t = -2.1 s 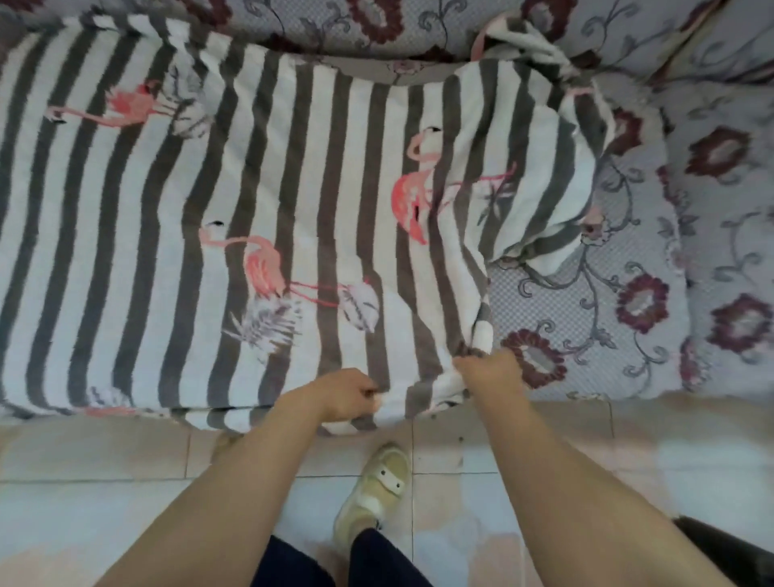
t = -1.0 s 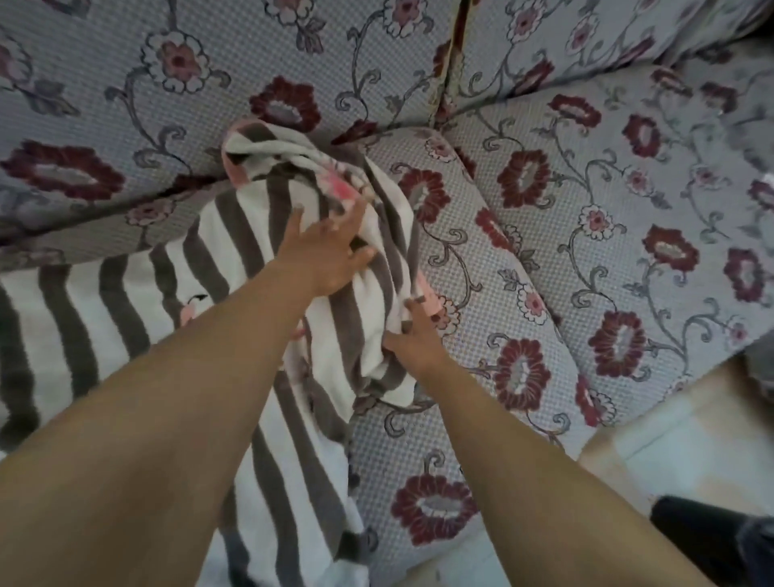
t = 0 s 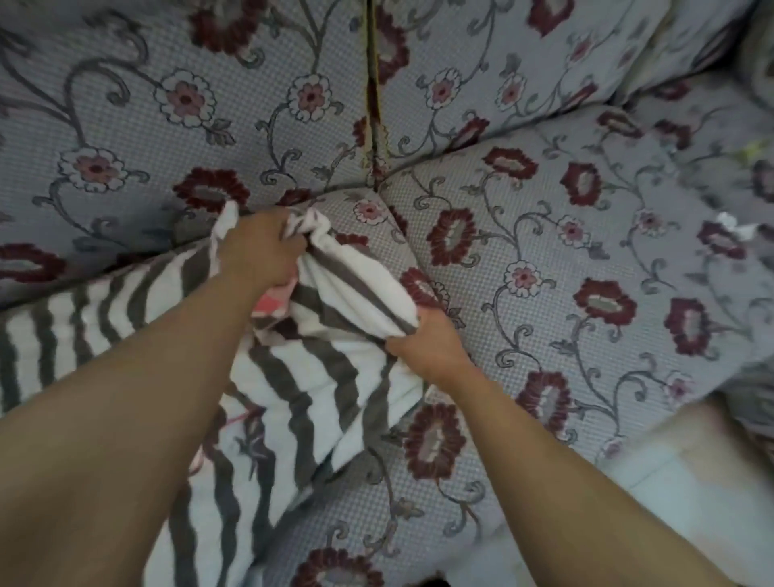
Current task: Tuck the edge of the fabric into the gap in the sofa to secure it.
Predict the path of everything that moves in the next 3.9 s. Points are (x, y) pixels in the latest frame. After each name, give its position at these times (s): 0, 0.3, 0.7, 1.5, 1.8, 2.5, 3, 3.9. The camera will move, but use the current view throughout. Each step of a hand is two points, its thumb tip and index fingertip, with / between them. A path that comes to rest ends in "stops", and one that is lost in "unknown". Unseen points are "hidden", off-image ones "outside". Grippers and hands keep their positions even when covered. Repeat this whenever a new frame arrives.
striped flamingo blanket: (254, 405) (413, 361) (375, 385) (324, 386) (351, 356) (382, 334) (353, 361) (439, 377)
left hand: (301, 234)/(287, 234) (472, 205)/(467, 177) (414, 272)/(405, 264) (348, 179)/(323, 167) (372, 78)/(346, 83) (540, 332)/(513, 289) (400, 234)/(386, 204) (519, 171)/(503, 168)
right hand: (388, 343)/(393, 334) (557, 314)/(578, 313) (522, 337)/(524, 319) (458, 341)/(448, 330) (537, 304)/(523, 302) (567, 298)/(556, 288) (511, 331)/(502, 323) (591, 325)/(562, 309)

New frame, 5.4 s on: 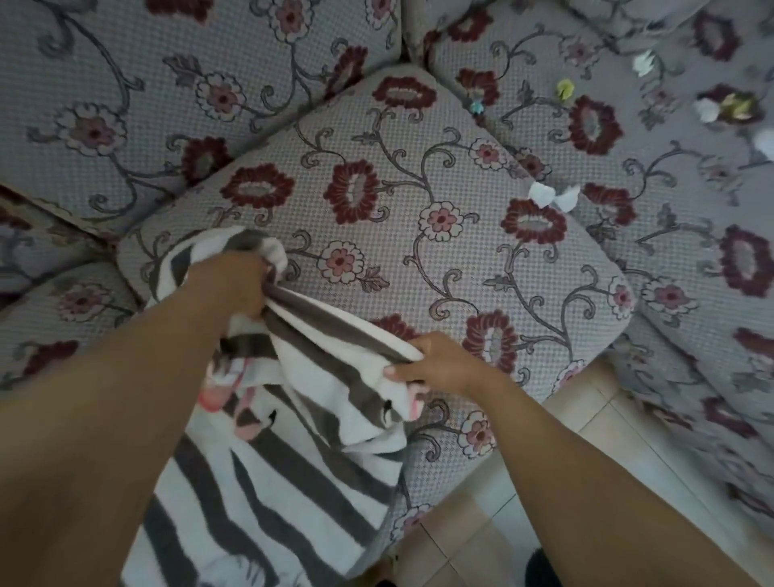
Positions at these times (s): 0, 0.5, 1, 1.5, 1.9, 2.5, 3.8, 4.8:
striped flamingo blanket: (266, 448) (365, 373) (236, 410) (84, 504) outside outside outside outside
left hand: (257, 307)/(259, 290) (440, 260)/(444, 218) (224, 287)/(230, 255) outside outside outside outside outside
right hand: (383, 379)/(393, 377) (533, 305)/(538, 307) (338, 289)/(340, 246) (97, 389)/(77, 347) (27, 529)/(72, 499) (33, 398)/(32, 388) outside outside

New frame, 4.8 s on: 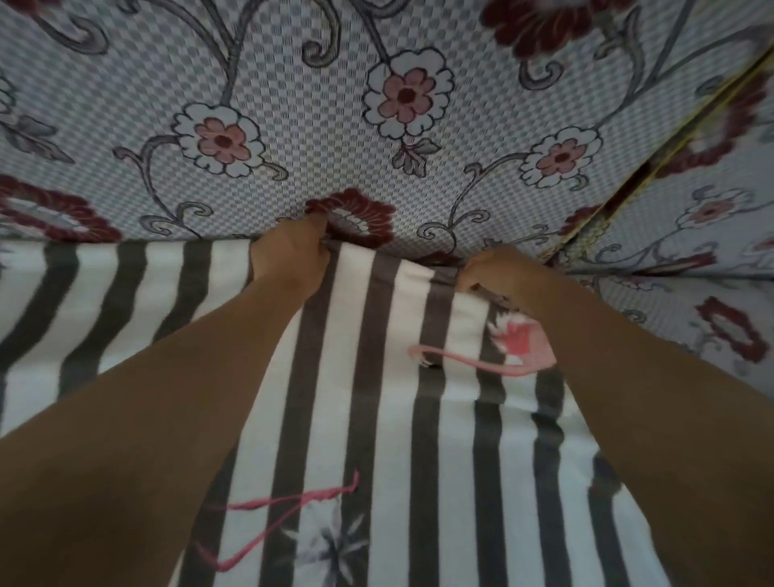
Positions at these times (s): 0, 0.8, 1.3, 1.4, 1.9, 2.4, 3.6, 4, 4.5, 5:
striped flamingo blanket: (345, 430) (243, 415) (154, 395) (146, 390) (35, 492) outside outside outside outside outside
left hand: (321, 243)/(316, 230) (201, 278)/(207, 254) (142, 278)/(138, 260) (145, 275)/(141, 256) (8, 427)/(1, 366) outside outside outside outside outside
right hand: (465, 294)/(468, 294) (262, 312)/(262, 277) (202, 299)/(223, 262) (203, 298)/(227, 263) (174, 359)/(186, 306) outside outside outside outside outside

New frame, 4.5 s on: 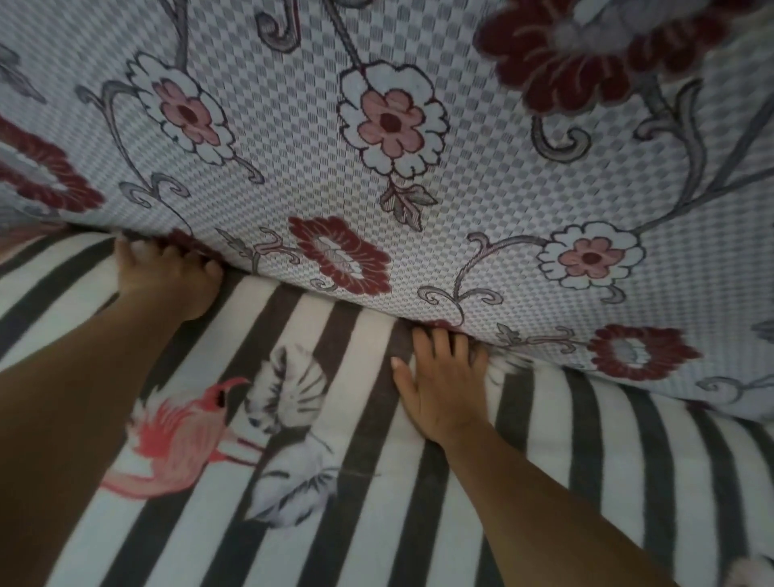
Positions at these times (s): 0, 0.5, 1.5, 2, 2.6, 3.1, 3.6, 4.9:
striped flamingo blanket: (363, 448) (455, 494) outside outside outside outside outside outside
left hand: (210, 262)/(192, 250) (466, 368)/(461, 335) outside outside outside unknown
right hand: (399, 357)/(421, 334) (477, 382)/(490, 348) outside outside outside outside outside outside

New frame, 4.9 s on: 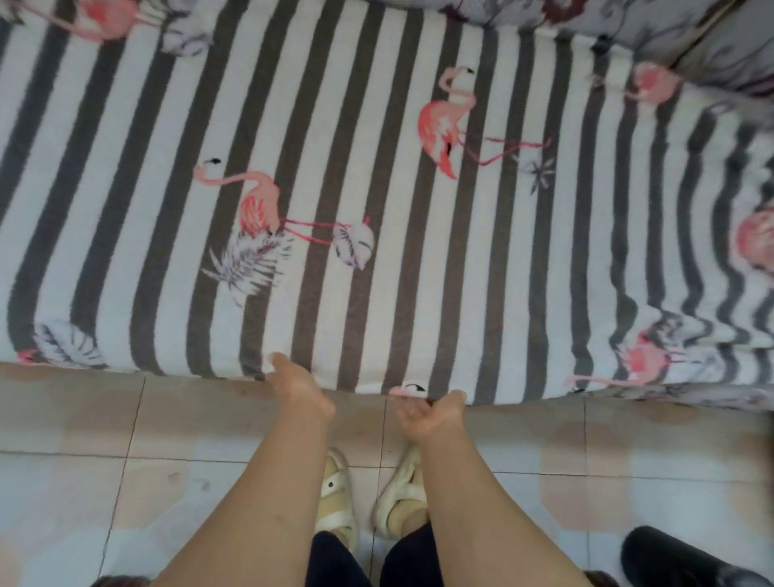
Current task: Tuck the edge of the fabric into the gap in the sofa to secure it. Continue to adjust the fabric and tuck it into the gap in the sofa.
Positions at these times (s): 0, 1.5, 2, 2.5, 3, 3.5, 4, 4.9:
striped flamingo blanket: (411, 212) (677, 214) (739, 172) outside outside outside outside outside
left hand: (271, 353)/(282, 364) (772, 299)/(769, 303) outside outside outside outside outside outside
right hand: (457, 387)/(417, 379) outside outside outside outside outside outside outside

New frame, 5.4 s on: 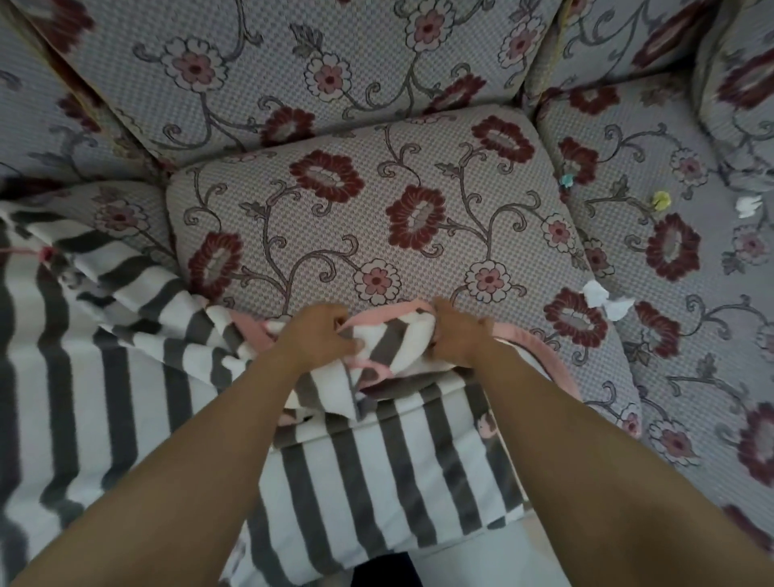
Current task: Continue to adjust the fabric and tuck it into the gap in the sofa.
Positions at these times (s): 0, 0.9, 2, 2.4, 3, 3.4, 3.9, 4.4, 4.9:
striped flamingo blanket: (290, 448) (275, 402) (234, 498) (332, 415) (390, 216) (386, 247) (391, 224) (385, 222) (373, 170)
left hand: (360, 345)/(349, 341) (331, 246)/(351, 204) (311, 276)/(299, 282) (352, 179)/(360, 164) (375, 83)/(371, 85) (371, 132)/(373, 129) (371, 107)/(378, 98) (393, 138)/(373, 114) (468, 142)/(503, 125)
right hand: (428, 349)/(433, 306) (387, 294)/(400, 297) (673, 285)/(694, 226) (717, 155)/(741, 145) (534, 62)/(538, 57) (489, 116)/(500, 125) (482, 108)/(483, 111) (487, 108)/(493, 116) (485, 210)/(503, 212)

